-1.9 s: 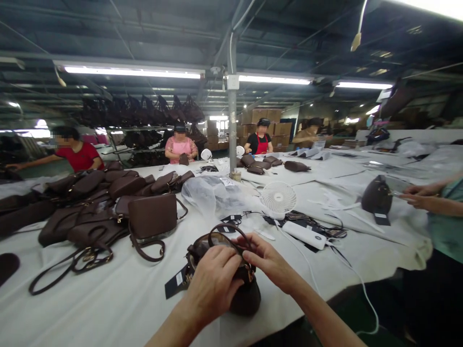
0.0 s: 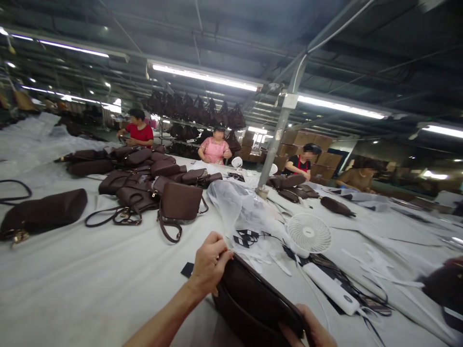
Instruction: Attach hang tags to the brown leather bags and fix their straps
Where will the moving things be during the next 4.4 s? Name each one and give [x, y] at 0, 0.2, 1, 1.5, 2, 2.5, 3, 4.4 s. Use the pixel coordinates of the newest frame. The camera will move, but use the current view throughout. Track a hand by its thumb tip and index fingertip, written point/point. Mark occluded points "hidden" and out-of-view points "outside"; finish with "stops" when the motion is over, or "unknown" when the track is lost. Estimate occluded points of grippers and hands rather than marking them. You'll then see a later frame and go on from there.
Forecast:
brown leather bag: [257, 304] [258, 306] [244, 289] [252, 291] [252, 283] [250, 285] [249, 297] [252, 278]
left hand: [230, 251]/[229, 259] [236, 258]/[238, 266] [226, 278]/[231, 270] [232, 289]/[240, 269] [238, 304]/[240, 277] [238, 296]/[240, 273] [238, 287]/[241, 272] [234, 286]/[238, 268]

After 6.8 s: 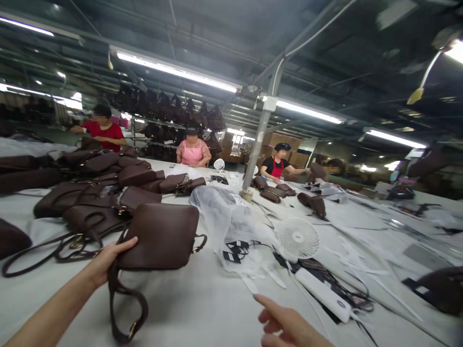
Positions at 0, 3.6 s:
brown leather bag: [159, 236] [224, 282]

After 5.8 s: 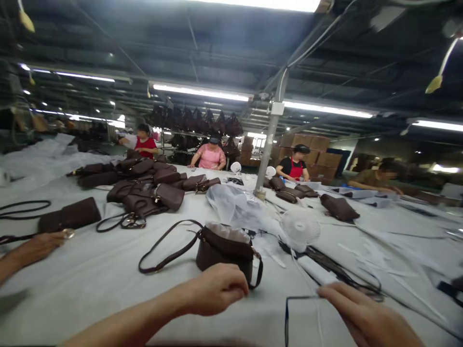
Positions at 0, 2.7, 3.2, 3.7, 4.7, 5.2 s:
brown leather bag: [225, 254] [225, 254] [223, 257] [215, 271] stops

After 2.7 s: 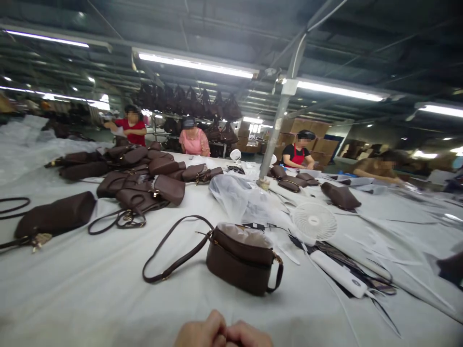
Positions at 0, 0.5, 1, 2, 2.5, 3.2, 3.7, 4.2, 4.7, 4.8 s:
brown leather bag: [240, 260] [237, 259] [233, 278] [232, 279] [233, 277] [246, 266] [241, 270] [247, 266] [241, 267] [242, 263]
black hang tag: hidden hidden hidden hidden hidden [215, 300] [226, 286] [228, 287] [234, 288] [241, 283]

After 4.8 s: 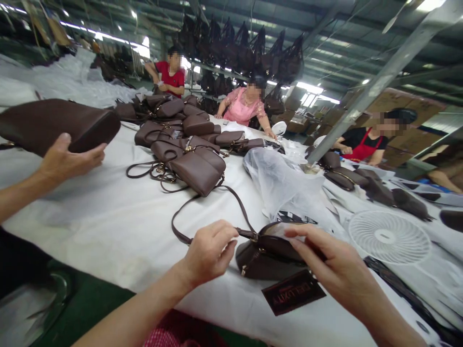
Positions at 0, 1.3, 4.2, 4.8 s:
brown leather bag: [279, 254] [283, 258] [298, 256] [298, 256]
black hang tag: [293, 292] [283, 289] hidden hidden
left hand: [236, 245]/[243, 243] [253, 259]/[258, 268] unknown
right hand: [292, 246]/[281, 237] [270, 253]/[272, 266] unknown

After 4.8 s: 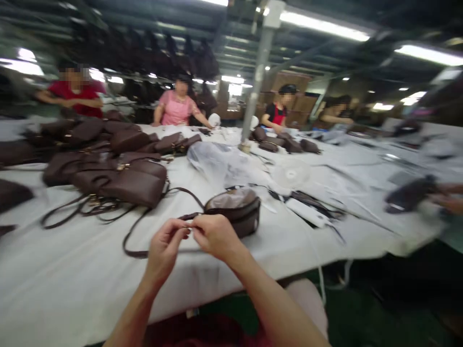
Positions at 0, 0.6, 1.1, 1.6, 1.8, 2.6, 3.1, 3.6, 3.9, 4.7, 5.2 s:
brown leather bag: [235, 214] [235, 214] [235, 214] [235, 214] [235, 214] [235, 214] [235, 214] [235, 214] [231, 227] stops
black hang tag: hidden hidden hidden [200, 239] [202, 239] [187, 262] [187, 261] [187, 260] [187, 259] [209, 285] [203, 278]
left hand: [189, 230]/[190, 231] [198, 232]/[199, 235] [195, 231]/[194, 236] [190, 222]/[189, 231] [199, 228]/[195, 230] [177, 227]/[188, 222] [170, 226]/[179, 217] [180, 227]/[185, 220] [177, 270]/[186, 260] [197, 230]/[204, 228] [201, 222]/[212, 198]
right hand: [197, 231]/[194, 236] [203, 232]/[200, 236] [200, 234]/[199, 233] [205, 221]/[206, 225] [205, 219]/[206, 222] [200, 246]/[198, 254] [201, 221]/[192, 224] [187, 227]/[186, 230] [216, 211]/[207, 211] [249, 212]/[237, 198] [252, 217]/[247, 200]

